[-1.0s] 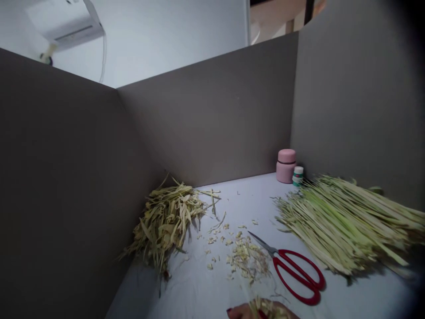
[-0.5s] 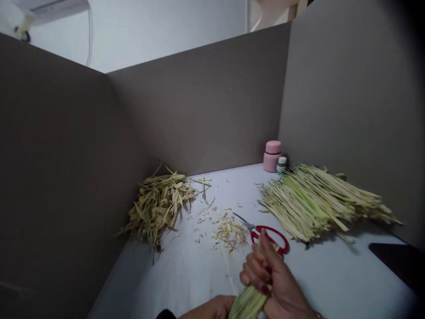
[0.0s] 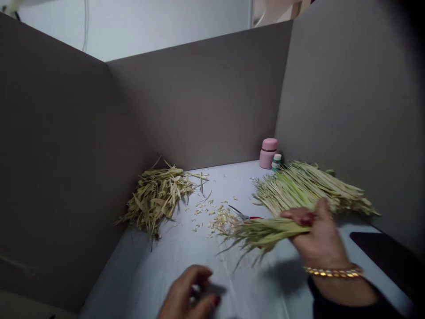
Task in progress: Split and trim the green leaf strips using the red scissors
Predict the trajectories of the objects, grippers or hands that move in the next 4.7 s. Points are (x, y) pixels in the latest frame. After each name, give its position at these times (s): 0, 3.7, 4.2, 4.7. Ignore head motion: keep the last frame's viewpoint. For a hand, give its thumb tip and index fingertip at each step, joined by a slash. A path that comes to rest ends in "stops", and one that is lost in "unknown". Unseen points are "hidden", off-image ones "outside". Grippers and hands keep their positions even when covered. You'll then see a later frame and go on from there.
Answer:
bundle of green leaf strips: (274, 232) (256, 223) (259, 225) (265, 221)
right hand: (314, 198)/(322, 220) (242, 229)/(242, 226) (244, 232)/(245, 229) (250, 228)/(250, 224)

